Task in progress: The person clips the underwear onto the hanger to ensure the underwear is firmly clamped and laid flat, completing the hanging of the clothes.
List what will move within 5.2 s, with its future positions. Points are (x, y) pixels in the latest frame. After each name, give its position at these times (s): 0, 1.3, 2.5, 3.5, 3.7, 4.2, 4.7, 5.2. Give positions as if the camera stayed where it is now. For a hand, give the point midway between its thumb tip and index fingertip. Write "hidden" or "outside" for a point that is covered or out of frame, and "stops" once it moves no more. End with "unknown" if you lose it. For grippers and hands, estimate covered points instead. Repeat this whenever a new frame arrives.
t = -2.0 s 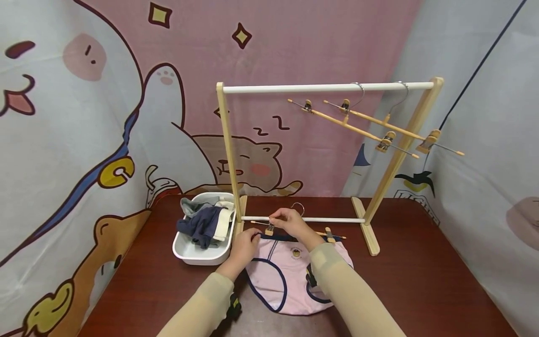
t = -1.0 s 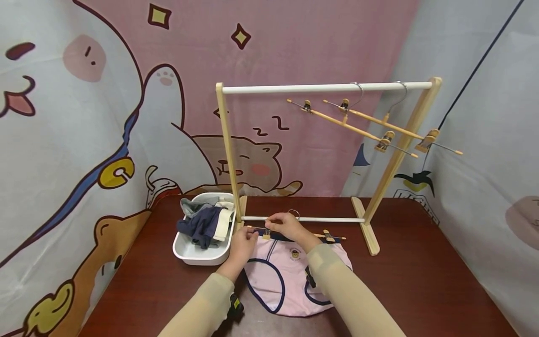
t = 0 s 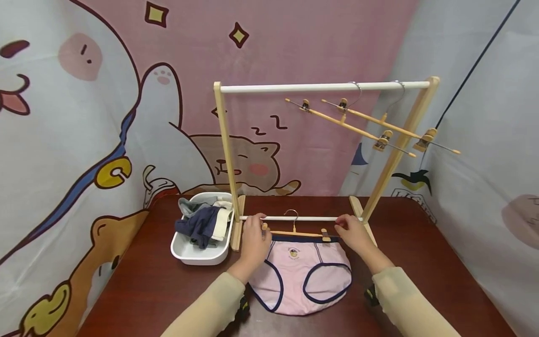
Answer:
left hand: (274, 223) (331, 236) (335, 231) stops
right hand: (342, 225) (341, 247) (339, 247) (339, 252) (339, 251) (339, 248) (338, 245) (340, 242)

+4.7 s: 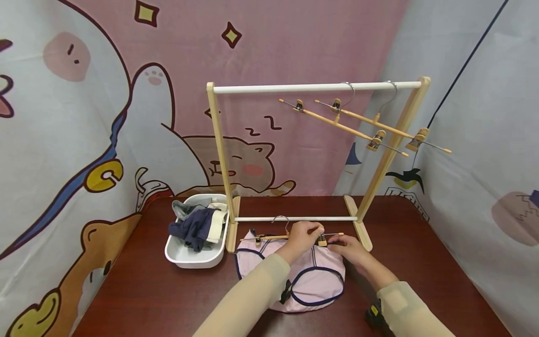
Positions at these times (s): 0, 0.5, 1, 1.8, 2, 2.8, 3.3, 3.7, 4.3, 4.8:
pink underwear with navy trim: (296, 270) (296, 269) (297, 269) (293, 272) (293, 273) (293, 275) (299, 285) (298, 284) stops
left hand: (329, 229) (330, 231) (331, 230) (284, 256) (263, 241) (266, 245) (270, 247) (266, 232) (277, 248) (275, 244)
right hand: (334, 245) (335, 241) (337, 237) (339, 239) (339, 239) (328, 233) (328, 234) (326, 232) (321, 248) (320, 250)

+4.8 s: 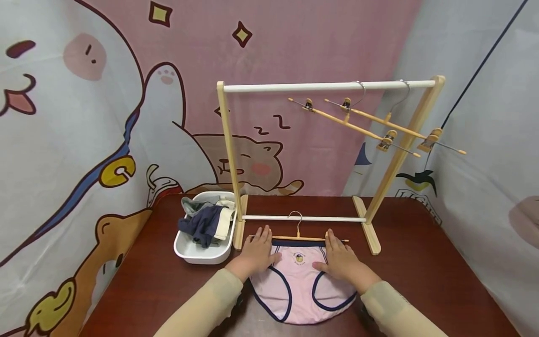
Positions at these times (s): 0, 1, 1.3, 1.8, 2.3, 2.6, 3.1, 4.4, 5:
pink underwear with navy trim: (301, 282) (301, 282) (301, 282) (300, 281) (300, 271) (297, 259) (296, 239) (298, 162) (302, 169)
wooden clip hanger: (298, 238) (297, 238) (298, 238) (299, 236) (301, 228) (299, 219) (301, 204) (298, 119) (299, 123)
left hand: (282, 243) (238, 166) stops
right hand: (327, 251) (305, 238) (305, 237) (306, 233) (307, 225) (306, 216) (307, 202) (304, 114) (306, 117)

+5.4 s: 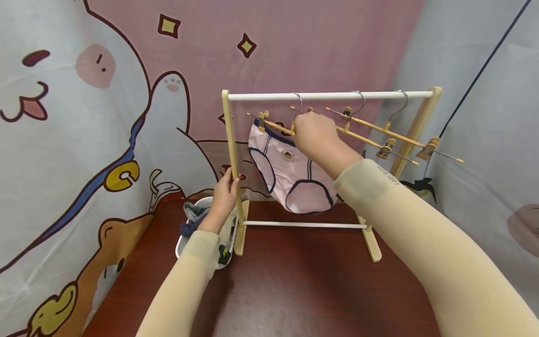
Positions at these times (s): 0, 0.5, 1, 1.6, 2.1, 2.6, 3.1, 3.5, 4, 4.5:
pink underwear with navy trim: (289, 171) (286, 166) (274, 172) (278, 167) stops
wooden clip hanger: (293, 133) (290, 136) (280, 134) stops
left hand: (243, 173) (244, 174) (241, 172) (245, 174) (242, 176) (229, 219) (214, 263) stops
right hand: (302, 134) (298, 138) (290, 139) (293, 175) (299, 235) (295, 249) (277, 250) (255, 238) (226, 226) (227, 236)

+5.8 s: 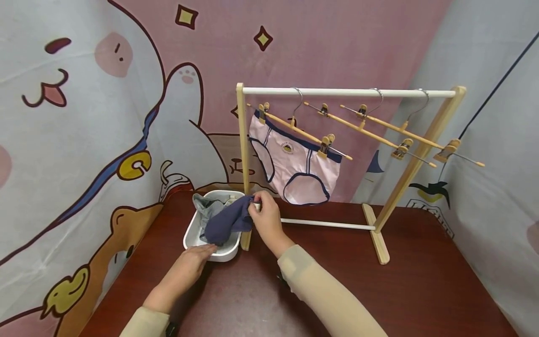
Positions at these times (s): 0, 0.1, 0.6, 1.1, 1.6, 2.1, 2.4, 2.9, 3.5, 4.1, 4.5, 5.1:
navy underwear with cream waistband: (230, 220) (233, 220) (269, 224) (290, 243) (301, 252) (303, 256) (310, 256) (305, 249) (306, 252) (305, 261) (302, 255) (306, 246)
left hand: (217, 253) (217, 254) (217, 252) (218, 253) (220, 254) (256, 250) (298, 265) (319, 271) (306, 259) (302, 253) (279, 229) (270, 224)
right hand: (260, 204) (264, 202) (293, 204) (315, 224) (337, 247) (345, 258) (352, 261) (338, 267) (331, 271) (341, 263) (346, 260) (364, 233)

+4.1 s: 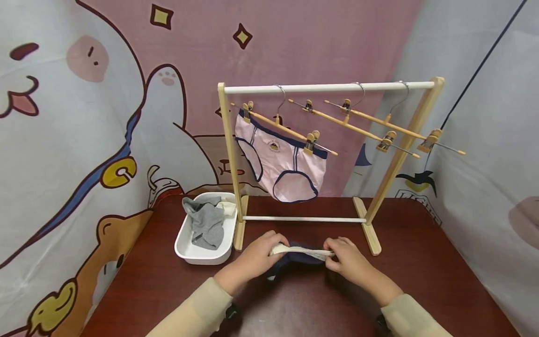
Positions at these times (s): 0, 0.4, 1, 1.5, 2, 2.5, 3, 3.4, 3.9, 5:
navy underwear with cream waistband: (297, 258) (293, 253) (296, 244) (300, 260) (299, 261) (298, 268) (298, 272) (299, 278) stops
left hand: (293, 251) (270, 228) (260, 224) (257, 220) (259, 227) (264, 230) (276, 240) (286, 266) (286, 272) unknown
right hand: (333, 258) (337, 255) (353, 227) (357, 222) (354, 228) (346, 232) (330, 244) (319, 265) (321, 272) (320, 273)

